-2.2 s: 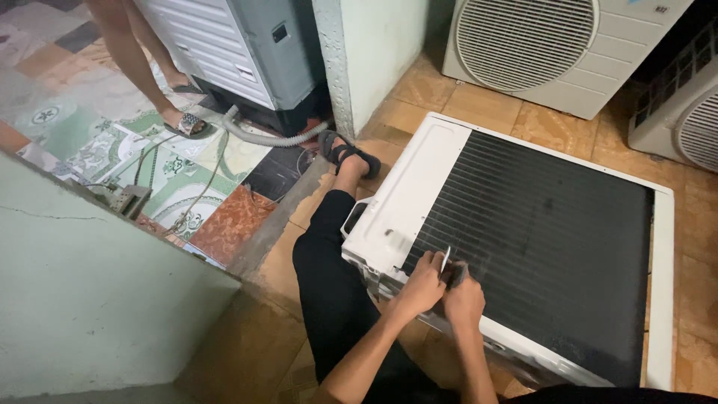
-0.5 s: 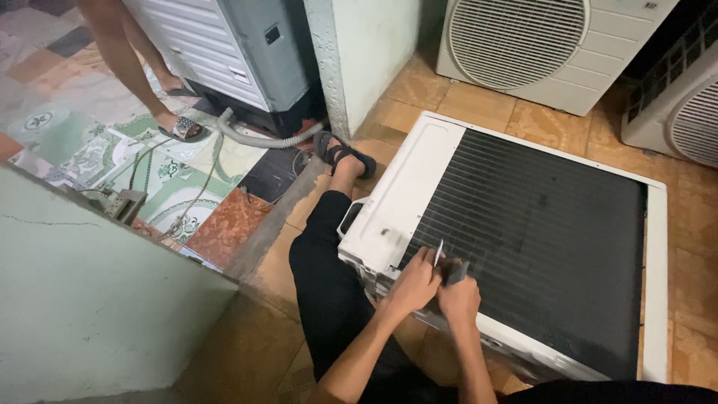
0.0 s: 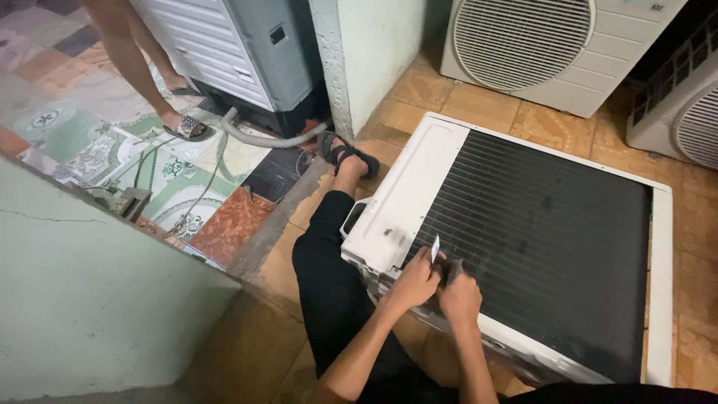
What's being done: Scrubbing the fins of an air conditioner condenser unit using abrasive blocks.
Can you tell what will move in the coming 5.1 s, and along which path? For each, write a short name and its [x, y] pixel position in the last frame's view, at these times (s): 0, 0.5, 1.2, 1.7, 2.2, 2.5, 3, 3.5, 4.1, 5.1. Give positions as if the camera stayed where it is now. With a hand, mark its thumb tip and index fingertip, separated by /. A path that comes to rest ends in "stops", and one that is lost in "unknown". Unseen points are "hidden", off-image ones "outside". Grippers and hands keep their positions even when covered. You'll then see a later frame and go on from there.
thin white card with blue mark: [434, 249] [434, 248] [432, 249] [433, 249] [433, 249] [435, 249] [432, 246] [437, 248] [437, 251] [417, 250]
left hand: [439, 266]/[438, 254] [438, 268]/[433, 251] [442, 266]/[435, 264] [445, 262]/[434, 255] [445, 265]/[435, 263] [445, 261]/[440, 259] [440, 263]/[444, 250] [443, 264]/[442, 261] [440, 265]/[446, 249] [422, 264]/[429, 245]
right hand: [433, 279]/[446, 282] [438, 273]/[447, 257] [439, 278]/[446, 262] [444, 272]/[448, 261] [444, 272]/[449, 269] [444, 271]/[447, 263] stops

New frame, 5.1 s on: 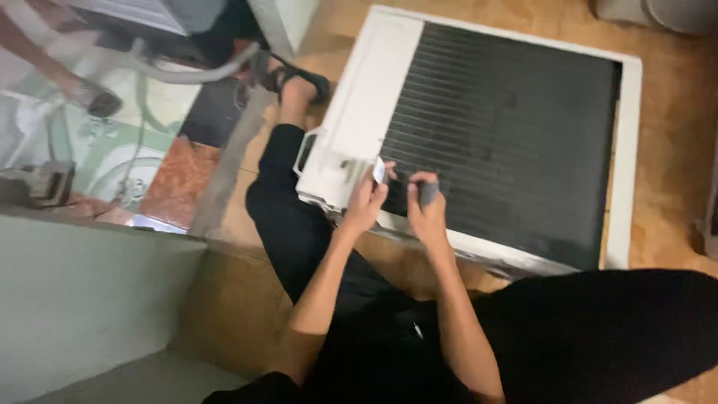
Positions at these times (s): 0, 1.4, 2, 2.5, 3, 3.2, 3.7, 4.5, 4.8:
right hand: [412, 186]/[411, 181] [396, 202]/[408, 181] [401, 202]/[407, 187] [400, 196]/[413, 177] [396, 197]/[417, 174] [402, 196]/[417, 174] [408, 188]/[411, 187] [403, 190]/[407, 185] [402, 189]/[406, 185]

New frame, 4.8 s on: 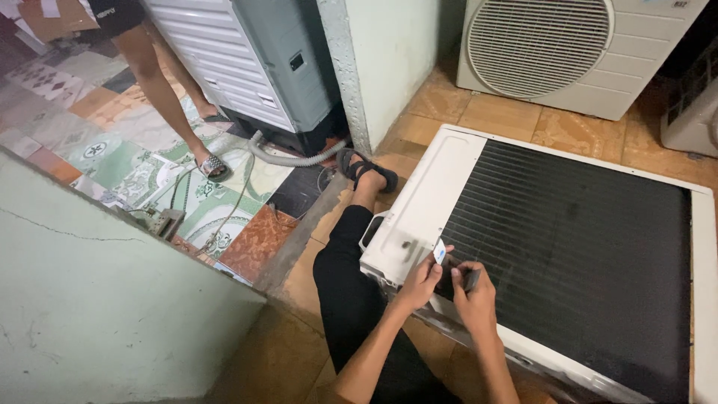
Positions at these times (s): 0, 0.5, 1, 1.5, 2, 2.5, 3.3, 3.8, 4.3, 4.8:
thin white card with blue mark: [440, 251] [442, 252] [446, 254] [438, 252] [426, 251] [430, 250] [439, 254] [422, 252] [438, 257] [460, 260]
flat dark gray abrasive block: [471, 279] [467, 280] [471, 278] [454, 272] [469, 274] [463, 274] [451, 269] [473, 275] [480, 289] [483, 282]
left hand: [441, 264]/[451, 250] [444, 266]/[453, 250] [445, 269]/[456, 249] [437, 264]/[450, 248] [424, 258]/[436, 245] [427, 259]/[442, 241] [439, 265]/[453, 251] [421, 259]/[435, 246] [439, 267]/[450, 250] [460, 271]/[469, 257]
right hand: [455, 273]/[459, 270] [450, 274]/[458, 268] [454, 270]/[458, 266] [443, 272]/[451, 261] [449, 268]/[459, 259] [445, 269]/[451, 261] [442, 274]/[452, 250] [460, 272]/[459, 260] [457, 270]/[461, 269] [473, 270]/[473, 271]

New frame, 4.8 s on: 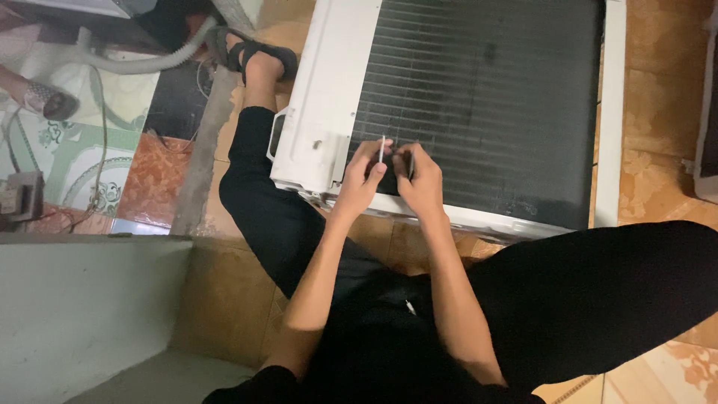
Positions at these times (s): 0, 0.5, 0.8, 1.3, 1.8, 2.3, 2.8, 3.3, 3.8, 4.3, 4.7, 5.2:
thin white card with blue mark: [383, 149] [380, 149] [397, 153] [388, 152] [399, 158] [399, 158] [390, 155] [400, 154] [394, 154] [394, 155] [396, 162] [403, 164]
flat dark gray abrasive block: [411, 166] [429, 167] [419, 169] [419, 169] [420, 169] [424, 168] [437, 167] [429, 168] [432, 167] [431, 163] [430, 169] [434, 169]
left hand: [385, 163]/[392, 142] [379, 159]/[393, 137] [399, 162]/[400, 143] [391, 164]/[394, 138] [401, 169]/[404, 139] [400, 170]/[407, 142] [391, 167]/[400, 139] [403, 168]/[408, 141] [398, 167]/[402, 140] [398, 170]/[408, 144] [398, 179]/[406, 154] [407, 184]/[413, 161]
right hand: [397, 155]/[398, 157] [420, 151]/[408, 157] [411, 154]/[404, 161] [408, 158]/[402, 162] [409, 158]/[405, 168] [415, 157]/[407, 167] [429, 153]/[418, 163] [422, 155]/[412, 167] [422, 153]/[411, 166] [416, 157]/[411, 157] [419, 160]/[412, 166] [423, 159]/[414, 170]

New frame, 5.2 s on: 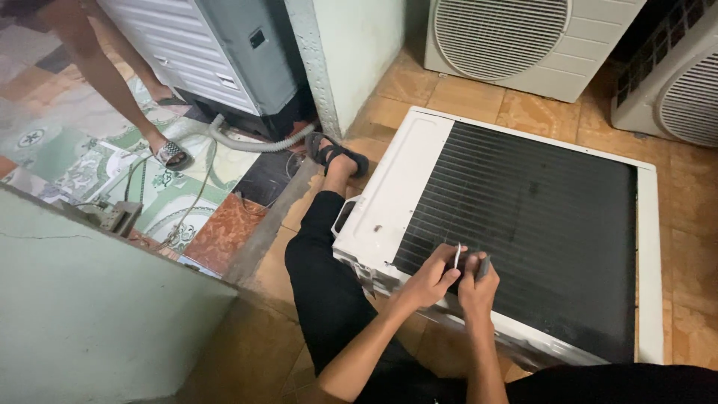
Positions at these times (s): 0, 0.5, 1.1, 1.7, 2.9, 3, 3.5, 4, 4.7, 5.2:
flat dark gray abrasive block: [482, 268] [489, 268] [498, 269] [487, 270] [487, 274] [486, 273] [490, 277] [487, 276] [485, 279] [506, 284]
right hand: [473, 257]/[464, 266] [482, 257]/[470, 266] [490, 258]/[476, 267] [480, 258]/[470, 267] [477, 266]/[475, 262] [475, 265]/[475, 262] [478, 268]/[474, 268] [472, 273]/[471, 267] [471, 277]/[469, 270] [492, 265]/[482, 273]

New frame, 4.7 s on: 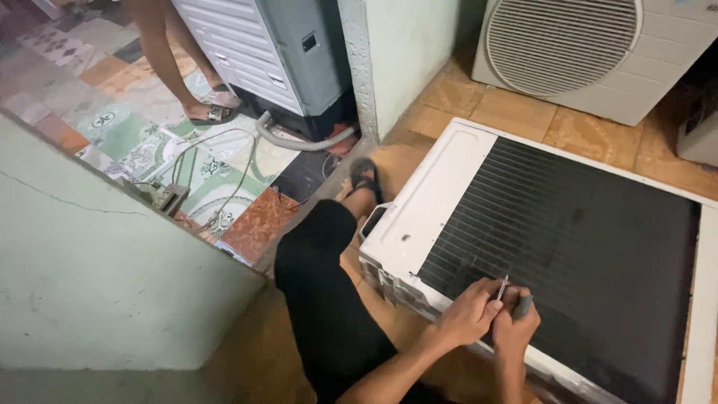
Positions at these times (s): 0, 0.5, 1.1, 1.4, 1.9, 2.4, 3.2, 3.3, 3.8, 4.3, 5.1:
thin white card with blue mark: [503, 288] [493, 277] [498, 283] [499, 284] [499, 283] [509, 292] [500, 286] [502, 287] [499, 285] [501, 285] [488, 279]
flat dark gray abrasive block: [522, 307] [545, 316] [527, 301] [529, 302] [529, 302] [536, 306] [535, 308] [534, 307] [534, 308] [528, 304] [542, 315]
left hand: [497, 301]/[505, 285] [492, 293]/[500, 281] [498, 301]/[501, 278] [502, 301]/[504, 277] [502, 301]/[502, 278] [511, 307]/[512, 283] [504, 302]/[507, 280] [506, 303]/[508, 281] [504, 300]/[506, 281] [503, 301]/[506, 281] [495, 291]/[502, 275]
right hand: [506, 303]/[505, 296] [531, 294]/[519, 300] [512, 289]/[508, 291] [514, 291]/[506, 294] [510, 294]/[514, 287] [520, 296]/[521, 292] [519, 294]/[515, 292] [517, 294]/[515, 294] [517, 292]/[511, 297] [512, 301]/[513, 297] [528, 293]/[513, 297]

